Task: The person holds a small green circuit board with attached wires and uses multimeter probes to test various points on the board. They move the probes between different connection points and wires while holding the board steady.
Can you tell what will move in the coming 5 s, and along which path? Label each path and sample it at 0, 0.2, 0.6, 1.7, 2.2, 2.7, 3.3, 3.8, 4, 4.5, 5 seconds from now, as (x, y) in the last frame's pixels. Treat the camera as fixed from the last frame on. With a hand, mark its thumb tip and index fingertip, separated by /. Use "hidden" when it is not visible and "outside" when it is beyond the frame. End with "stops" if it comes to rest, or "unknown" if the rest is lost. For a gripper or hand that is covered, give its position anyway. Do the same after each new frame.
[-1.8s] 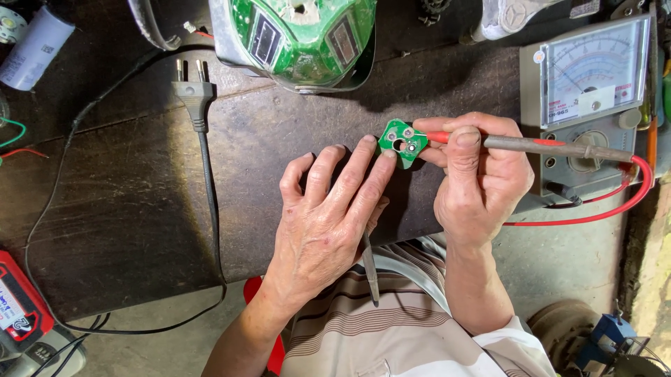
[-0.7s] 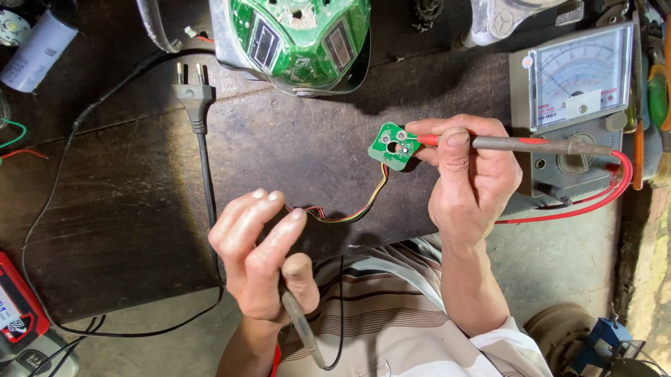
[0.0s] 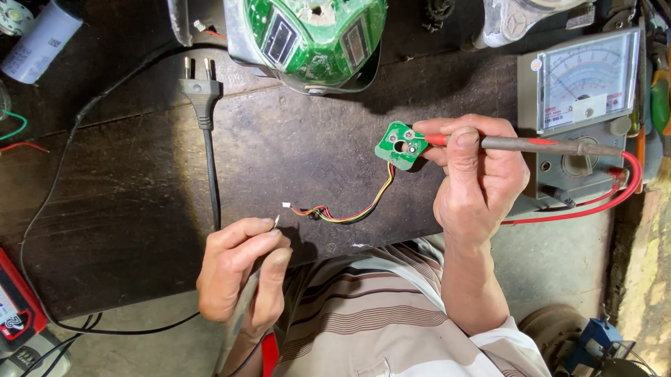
small green circuit board with wires: (401, 146) (400, 145) (401, 145) (400, 146) (399, 145) (399, 145) (403, 142) (412, 143) (412, 143) (412, 143) (418, 137)
red multimeter probe: (522, 145) (522, 145) (524, 145) (524, 146) (523, 146) (523, 146) (523, 149) (562, 223) (479, 256) (505, 306) (482, 219)
black multimeter probe: (246, 298) (261, 285) (247, 288) (221, 286) (222, 286) (223, 285) (217, 290) (232, 312) (369, 341) (424, 259) (431, 149)
left hand: (281, 250)/(275, 236) (287, 236)/(281, 223) (280, 257)/(270, 229) (266, 256)/(272, 223) (262, 255)/(269, 223) (262, 255)/(269, 224) (241, 267)/(251, 232) (243, 275)/(251, 260) (398, 334)/(386, 287) (439, 256)/(437, 217) (407, 165)/(395, 169)
right hand: (464, 131)/(450, 128) (464, 132)/(452, 129) (465, 133)/(451, 129) (464, 133)/(450, 129) (466, 133)/(450, 130) (460, 134)/(449, 130) (469, 137)/(446, 135) (569, 219)/(552, 187) (475, 254)/(456, 255) (445, 287)/(480, 295) (455, 195)/(481, 179)

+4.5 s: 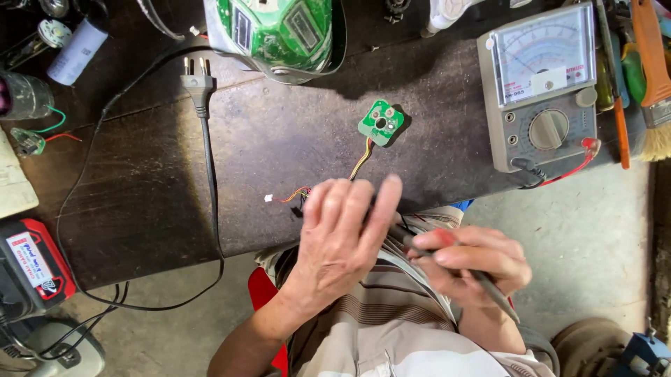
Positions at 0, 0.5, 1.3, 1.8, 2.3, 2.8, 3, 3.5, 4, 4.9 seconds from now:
small green circuit board with wires: (381, 123) (385, 116) (372, 136) (336, 184) (331, 180) (338, 179) stops
red multimeter probe: (477, 274) (451, 191) (455, 121) (443, 134) stops
black multimeter probe: (411, 241) (412, 136) stops
left hand: (395, 214)/(393, 180) (372, 139)/(360, 142) (359, 147)/(363, 129) (325, 205)/(331, 213) (316, 191)/(319, 196) (320, 197)/(321, 198) (324, 198)/(322, 198) (326, 198)/(316, 201) (325, 198)/(314, 202) (327, 197)/(310, 199)
right hand: (415, 254)/(442, 256) (415, 164)/(435, 146) (484, 142)/(432, 101) (355, 196)/(351, 172) (348, 189)/(352, 165) (358, 185)/(364, 166) (358, 183)/(362, 169) (364, 183)/(368, 164) stops

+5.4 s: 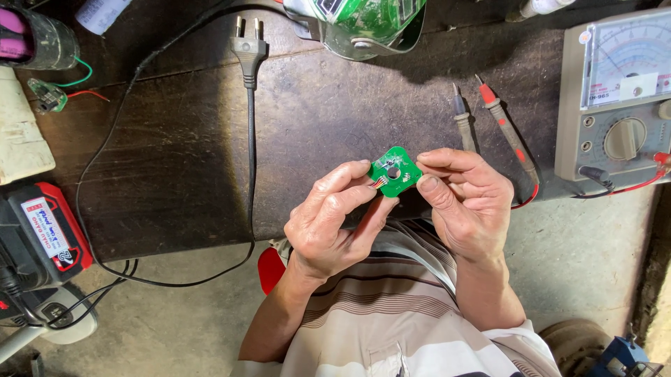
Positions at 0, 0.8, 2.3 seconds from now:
right hand: (423, 176)/(428, 157) (416, 179)/(420, 168) (402, 189)/(411, 169)

